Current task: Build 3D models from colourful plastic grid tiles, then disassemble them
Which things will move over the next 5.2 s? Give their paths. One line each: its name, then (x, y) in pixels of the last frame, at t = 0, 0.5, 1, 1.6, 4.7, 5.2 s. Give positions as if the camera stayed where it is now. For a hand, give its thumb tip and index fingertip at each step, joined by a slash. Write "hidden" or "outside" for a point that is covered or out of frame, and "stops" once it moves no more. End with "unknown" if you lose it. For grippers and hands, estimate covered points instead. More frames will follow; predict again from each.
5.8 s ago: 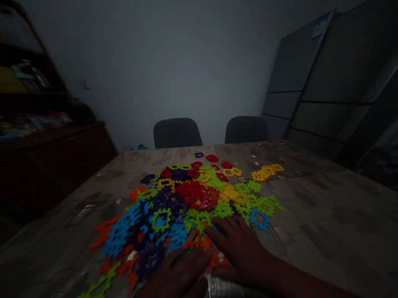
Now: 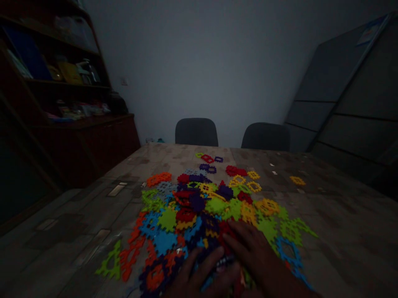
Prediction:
pile of colourful plastic grid tiles: (205, 222) (200, 225) (206, 221) (199, 216) (198, 197) (194, 195)
right hand: (232, 275)/(223, 237) (248, 231)/(238, 206) (243, 291)/(232, 261) (268, 201)/(266, 191) (232, 190)/(230, 181) (243, 159)/(244, 156)

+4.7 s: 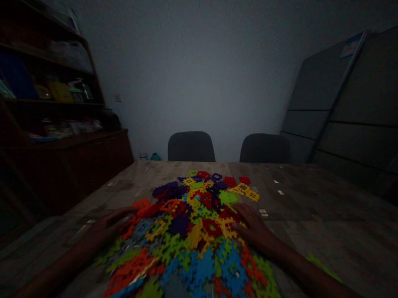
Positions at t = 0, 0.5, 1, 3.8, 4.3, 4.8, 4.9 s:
pile of colourful plastic grid tiles: (190, 236) (185, 230) (199, 223) outside (157, 289) (157, 284) (158, 279)
left hand: (133, 212)/(135, 212) (143, 188)/(145, 186) (201, 178)/(201, 173) outside unknown
right hand: (232, 223)/(229, 208) (243, 178)/(244, 173) (218, 186)/(219, 180) outside/(222, 281) outside/(221, 271) (252, 240)/(242, 228) (248, 239)/(238, 224)

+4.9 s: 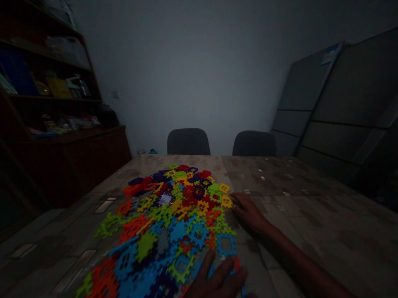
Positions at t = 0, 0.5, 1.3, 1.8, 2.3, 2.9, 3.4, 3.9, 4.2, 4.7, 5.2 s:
pile of colourful plastic grid tiles: (169, 230) (167, 228) (163, 233) (168, 230) (168, 234) (176, 224) stops
blue square grid tile: hidden hidden hidden hidden (222, 229) (257, 265) (260, 267) stops
blue square frame tile: hidden hidden hidden hidden hidden (232, 239) (232, 239) (232, 239) (231, 239) (248, 233) (259, 232)
left hand: outside/(243, 291) (230, 279)/(223, 272) (232, 296)/(231, 274) (173, 203)/(182, 196) (182, 215)/(190, 213) (187, 228)/(194, 222) (187, 235)/(194, 229) (192, 238)/(197, 234) (193, 238)/(198, 237) (197, 241)/(202, 245) (214, 268)/(217, 251)
right hand: (234, 207)/(227, 199) (231, 210)/(227, 197) (231, 207)/(228, 197) (205, 245)/(201, 224) (225, 224)/(216, 216) (264, 261)/(253, 243) (272, 288)/(251, 255) (249, 249)/(241, 238) (240, 252)/(233, 242) (254, 243)/(252, 240) (271, 231)/(266, 230)

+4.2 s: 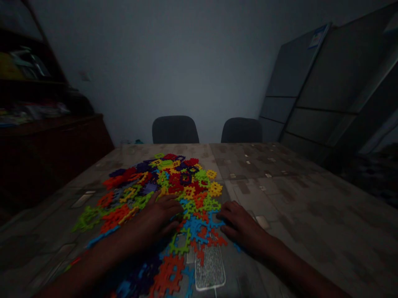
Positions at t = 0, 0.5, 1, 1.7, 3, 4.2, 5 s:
blue square frame tile: (215, 219) (230, 212) (241, 210) (245, 211) (250, 208) (248, 213) (257, 214)
left hand: (178, 221)/(183, 220) (181, 224)/(187, 227) (198, 245)/(201, 230) (200, 240)/(213, 223) (247, 217)/(249, 189) (237, 251)/(241, 216) (236, 243)/(242, 213)
right hand: (224, 229)/(217, 221) (236, 220)/(234, 218) (252, 209)/(248, 208) (251, 218)/(242, 203) (261, 202)/(252, 201) (250, 223)/(238, 200) (261, 224)/(245, 197)

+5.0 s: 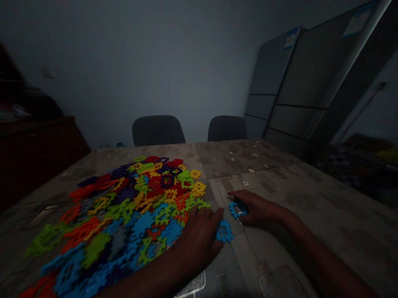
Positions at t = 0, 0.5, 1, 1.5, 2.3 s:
blue square grid tile: (224, 232) (248, 221) (259, 220) (255, 222) (255, 222)
blue square frame tile: (238, 210) (269, 218) (270, 215) (265, 214) (263, 218)
left hand: (218, 243)/(224, 211) (248, 232)/(247, 205) (260, 235)/(256, 206) (176, 200)/(186, 196) (144, 227)/(156, 207)
right hand: (243, 219)/(228, 194) (279, 229)/(256, 199) (278, 226)/(256, 197) (256, 218)/(245, 201) (172, 244)/(171, 229)

